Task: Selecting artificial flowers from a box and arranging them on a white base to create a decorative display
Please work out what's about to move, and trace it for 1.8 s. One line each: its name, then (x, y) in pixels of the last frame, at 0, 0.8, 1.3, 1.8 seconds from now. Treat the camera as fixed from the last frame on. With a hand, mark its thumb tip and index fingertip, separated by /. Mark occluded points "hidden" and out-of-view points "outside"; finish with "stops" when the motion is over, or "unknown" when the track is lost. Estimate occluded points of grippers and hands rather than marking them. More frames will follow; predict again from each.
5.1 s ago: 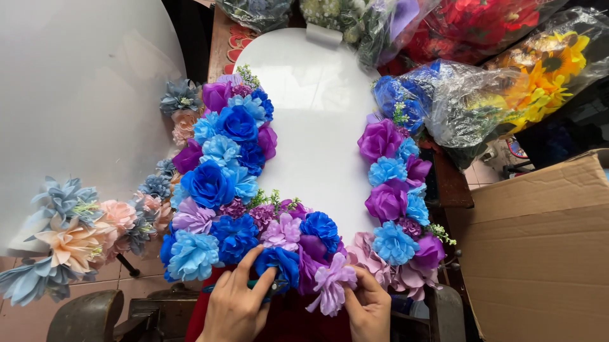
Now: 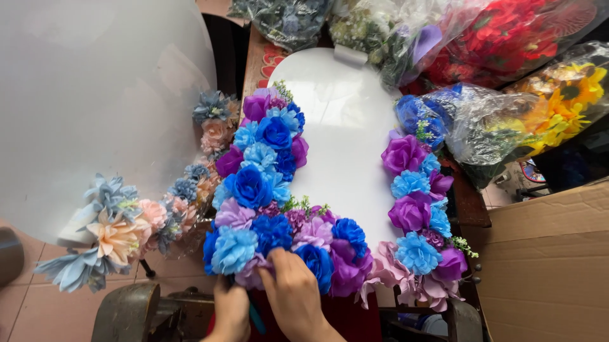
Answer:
teal-handled wire cutters: hidden (261, 320) (229, 290) (220, 288)
right hand: (262, 267)/(271, 262) (313, 272)/(326, 256) (259, 267)/(255, 252) (266, 261)/(256, 246)

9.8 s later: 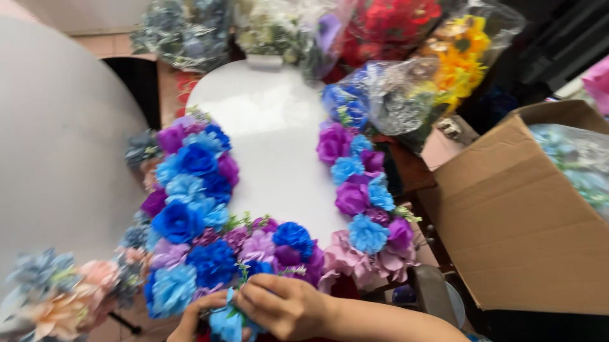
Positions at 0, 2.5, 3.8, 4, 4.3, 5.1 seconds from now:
light blue fabric flower: (231, 320) (206, 313) (231, 302) (236, 302) (231, 298) (231, 287)
left hand: (249, 329)/(227, 300) (196, 311)/(187, 310) (140, 287)/(135, 287) (140, 289)/(133, 288) (137, 287)/(131, 287) (130, 286)/(122, 285)
right hand: (245, 329)/(235, 294) (589, 164)/(590, 164) (250, 292)/(231, 283) (254, 289)/(237, 284) (249, 285)/(233, 278) (251, 274)/(234, 263)

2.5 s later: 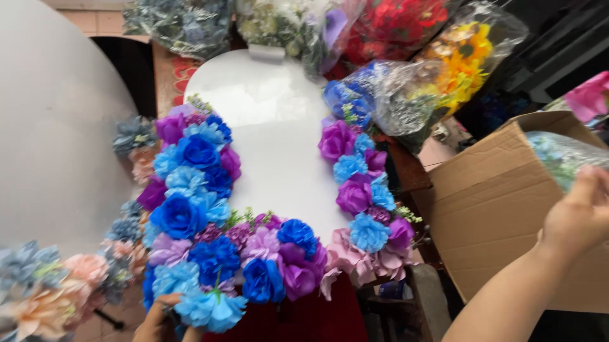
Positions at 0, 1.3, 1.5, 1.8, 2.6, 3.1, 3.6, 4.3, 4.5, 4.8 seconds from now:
teal-handled wire cutters: hidden (140, 314) (138, 316) (136, 315) (130, 314) (129, 312) (127, 313) (218, 332) (210, 329) (184, 320)
light blue fabric flower: (213, 310) (241, 299) (246, 299) (240, 295) (239, 283) (240, 291) (238, 285) (242, 279) stops
royal blue fabric rose: (263, 280) (263, 280) (263, 280) (263, 280) (263, 280) (263, 280) (263, 280) (268, 272) (268, 271) (274, 274)
left hand: (204, 308)/(194, 306) (146, 283)/(140, 283) (145, 286)/(137, 285) (141, 283)/(135, 283) (134, 282)/(125, 281) (132, 281)/(124, 282) (132, 280)/(125, 282) (222, 338)/(230, 293) (223, 317)/(229, 281) (203, 303)/(204, 276)
right hand: (589, 171)/(590, 171) (261, 289)/(242, 279) (265, 286)/(248, 280) (260, 282)/(244, 275) (260, 270)/(243, 259) (262, 279)/(249, 274) (256, 274)/(245, 269) (263, 297)/(263, 282) (271, 300)/(267, 291) (283, 287)/(279, 268)

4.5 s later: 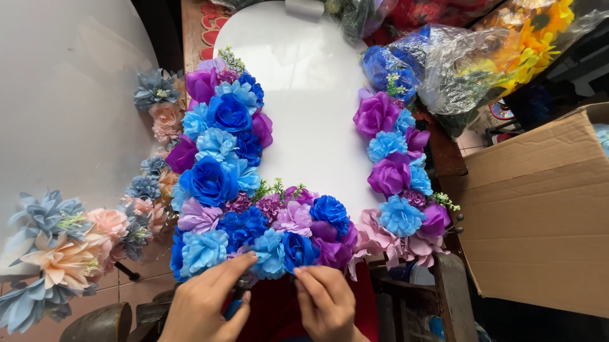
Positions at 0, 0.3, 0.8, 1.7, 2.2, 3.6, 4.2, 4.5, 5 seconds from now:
teal-handled wire cutters: (235, 302) (211, 293) (227, 303) (234, 315) (272, 322) (268, 314) stops
royal blue fabric rose: (299, 251) (299, 252) (302, 255) (300, 253) (300, 254) (298, 254) (298, 259) (299, 258) (307, 263)
left hand: (247, 292)/(255, 255) (230, 277)/(232, 249) (279, 308)/(291, 280) (235, 323)/(253, 291) (294, 334)/(295, 287) (284, 322)/(283, 271) (268, 327)/(278, 274) stops
right hand: (300, 281)/(297, 271) (308, 266)/(306, 247) (314, 249)/(315, 243) (304, 264)/(306, 258) (314, 266)/(324, 257) (302, 262)/(313, 244) (319, 258)/(317, 260) (303, 262)/(317, 244) (322, 259)/(332, 238)

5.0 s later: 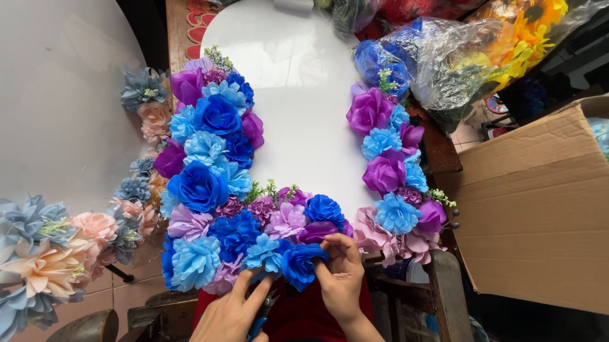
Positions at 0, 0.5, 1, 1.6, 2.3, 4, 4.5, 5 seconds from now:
royal blue fabric rose: (302, 264) (316, 273) (297, 290) (295, 276) (291, 256) (295, 263) stops
right hand: (317, 259)/(326, 239) (330, 271)/(337, 257) (314, 278)/(316, 282) (313, 267)/(313, 270) (298, 259)/(294, 254) (307, 266)/(311, 245) (320, 271)/(328, 256) (325, 260)/(325, 253)

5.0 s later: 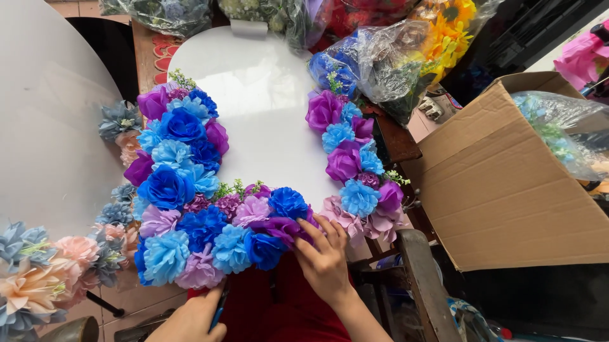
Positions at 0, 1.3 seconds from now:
right hand: (295, 246)/(293, 237) (414, 205)/(413, 200)

